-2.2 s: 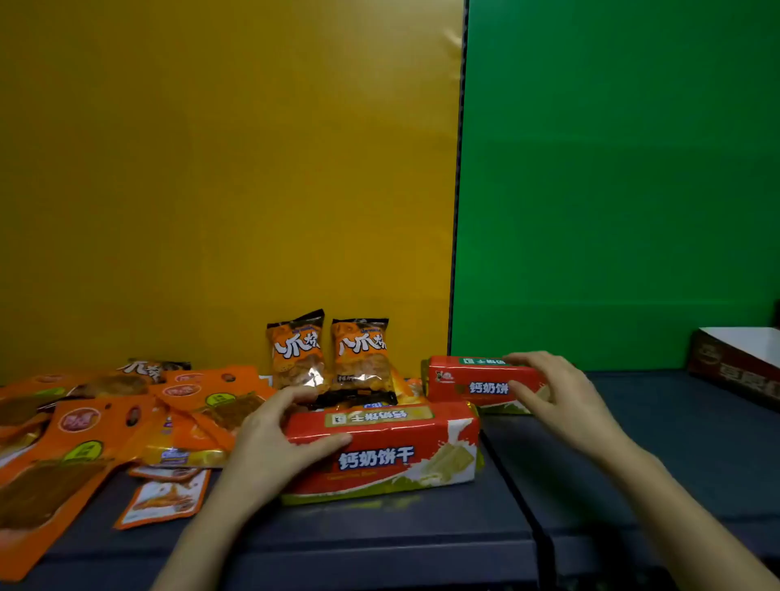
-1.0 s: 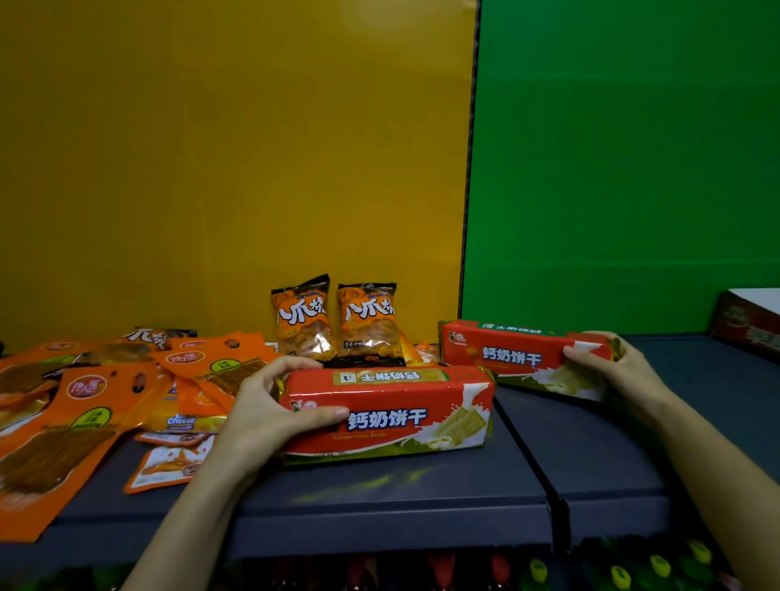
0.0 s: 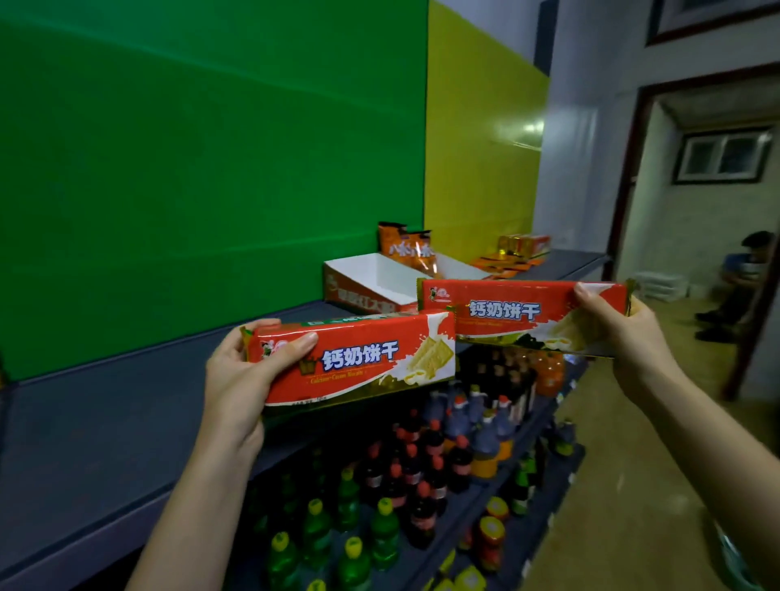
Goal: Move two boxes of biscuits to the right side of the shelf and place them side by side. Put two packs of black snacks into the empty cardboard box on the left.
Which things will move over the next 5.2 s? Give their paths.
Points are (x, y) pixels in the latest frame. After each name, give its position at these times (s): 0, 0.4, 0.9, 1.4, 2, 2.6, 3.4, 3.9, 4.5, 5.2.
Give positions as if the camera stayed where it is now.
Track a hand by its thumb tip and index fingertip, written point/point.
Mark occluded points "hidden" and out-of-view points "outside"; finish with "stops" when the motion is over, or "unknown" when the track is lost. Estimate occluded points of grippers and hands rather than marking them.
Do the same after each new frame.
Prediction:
red biscuit box: (351, 359) (507, 325) (568, 277) (594, 260) (597, 248) (574, 239) (558, 237) (566, 232) (566, 232) hidden
red biscuit box: (522, 316) (644, 296) (658, 256) (662, 249) (649, 229) (618, 214) (585, 239) (577, 242) stops
left hand: (314, 340)/(285, 316) (498, 302)/(468, 291) (566, 260)/(542, 252) (594, 247)/(577, 243) (598, 239)/(585, 236) (576, 231)/(561, 229) (555, 240)/(540, 234) (556, 233)/(558, 238) (554, 231)/(544, 237) (612, 260)/(612, 269)
right hand: (574, 282)/(574, 287) (687, 273)/(679, 278) (689, 242)/(683, 244) (685, 237)/(674, 246) (663, 221)/(655, 224) (630, 208)/(623, 208) (603, 229)/(578, 233) (575, 227)/(562, 232) (575, 225)/(564, 231) (604, 255)/(600, 257)

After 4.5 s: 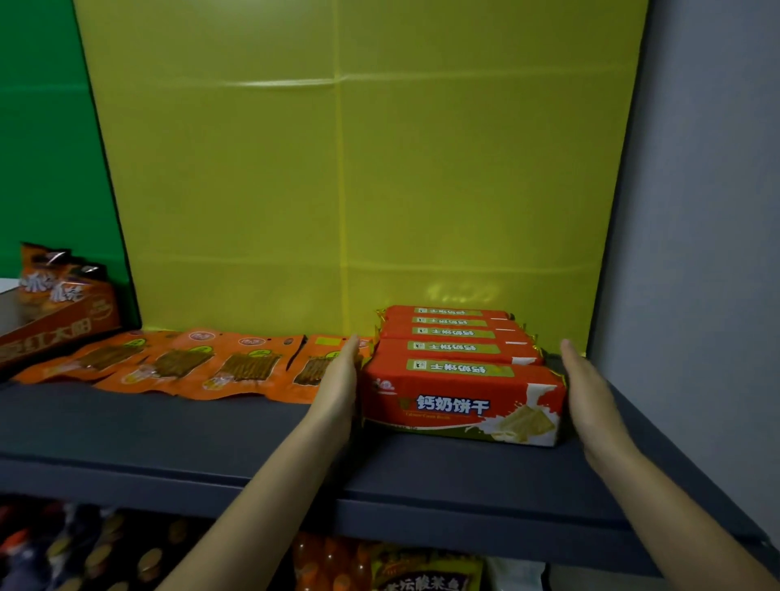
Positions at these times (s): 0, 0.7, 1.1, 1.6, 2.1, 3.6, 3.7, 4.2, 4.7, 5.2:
left hand: (364, 333)/(376, 342) outside outside outside outside outside outside outside outside outside
right hand: (562, 338)/(537, 347) (23, 505)/(9, 496) outside outside outside outside outside outside outside outside

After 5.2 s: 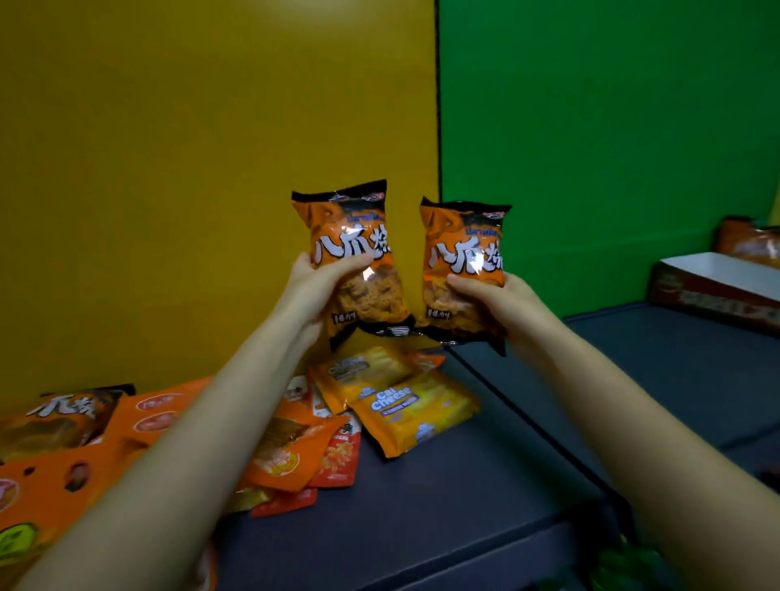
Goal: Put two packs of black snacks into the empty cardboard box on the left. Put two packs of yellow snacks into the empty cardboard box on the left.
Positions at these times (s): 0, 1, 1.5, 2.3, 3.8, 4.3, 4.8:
black and orange snack bag: (352, 262) outside outside outside (772, 253) stops
black and orange snack bag: (464, 274) outside outside outside outside stops
left hand: (374, 257)/(345, 246) outside outside outside outside outside outside
right hand: (445, 282)/(450, 276) outside outside outside outside outside outside

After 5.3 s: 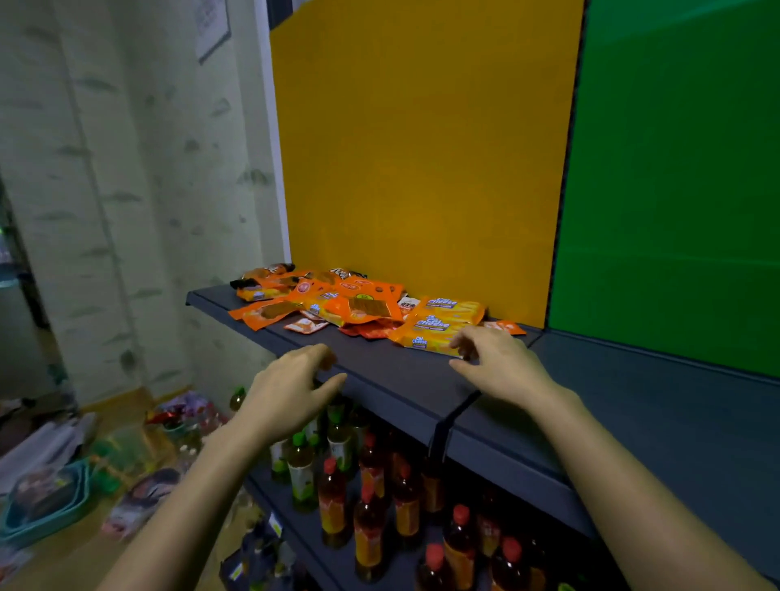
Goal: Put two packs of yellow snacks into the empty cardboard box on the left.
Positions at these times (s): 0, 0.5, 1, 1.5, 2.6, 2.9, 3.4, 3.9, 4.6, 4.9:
yellow cheese wafer pack: (448, 310) (448, 310) (449, 308) (458, 310) (546, 288) (747, 342) outside outside outside outside
yellow cheese wafer pack: (433, 334) (433, 334) (429, 334) (433, 335) (605, 371) outside hidden hidden outside outside
left hand: (350, 363)/(338, 351) (398, 303)/(394, 296) (430, 298)/(419, 301) (437, 309)/(434, 301) (529, 282)/(528, 278) (712, 335)/(706, 330) outside outside outside outside
right hand: (448, 358)/(448, 343) (446, 325)/(474, 320) (415, 325)/(472, 325) (424, 326)/(484, 321) (621, 360)/(649, 368) outside unknown

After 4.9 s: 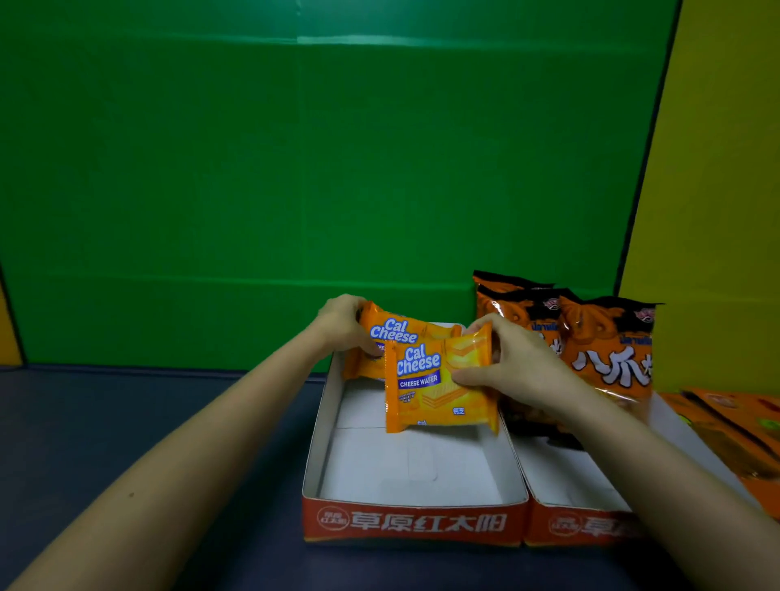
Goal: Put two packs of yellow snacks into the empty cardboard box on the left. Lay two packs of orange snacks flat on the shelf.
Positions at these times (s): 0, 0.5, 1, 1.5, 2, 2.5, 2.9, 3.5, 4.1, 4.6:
yellow cheese wafer pack: (440, 380) (412, 386) (407, 371) (403, 366) stops
left hand: (378, 355)/(371, 328) (358, 333)/(359, 327) (353, 325)/(357, 323) (318, 315)/(322, 306) (99, 419)/(92, 405) outside outside outside outside outside
right hand: (449, 374)/(461, 332) (426, 387)/(443, 347) (431, 362)/(439, 333) (424, 345)/(424, 315) (205, 400)/(208, 374) outside outside outside outside outside

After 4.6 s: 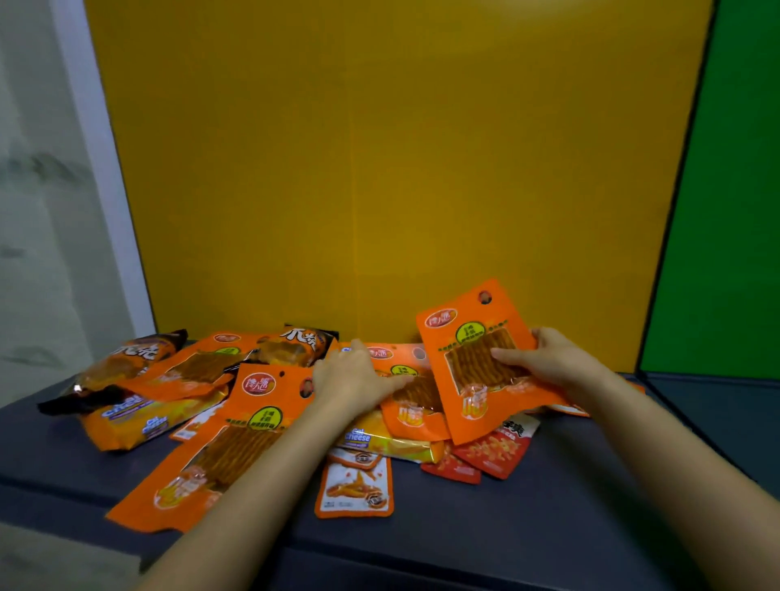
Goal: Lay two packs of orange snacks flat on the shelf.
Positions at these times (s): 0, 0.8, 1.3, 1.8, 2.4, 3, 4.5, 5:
flat orange snack pouch: (408, 390) (444, 388) (697, 381) outside hidden hidden hidden hidden
flat orange snack pouch: (483, 361) (588, 378) outside hidden hidden hidden outside hidden
left hand: (412, 370)/(357, 346) (426, 366)/(425, 369) (637, 344)/(655, 346) outside unknown
right hand: (488, 354)/(500, 347) (599, 372)/(615, 364) outside unknown

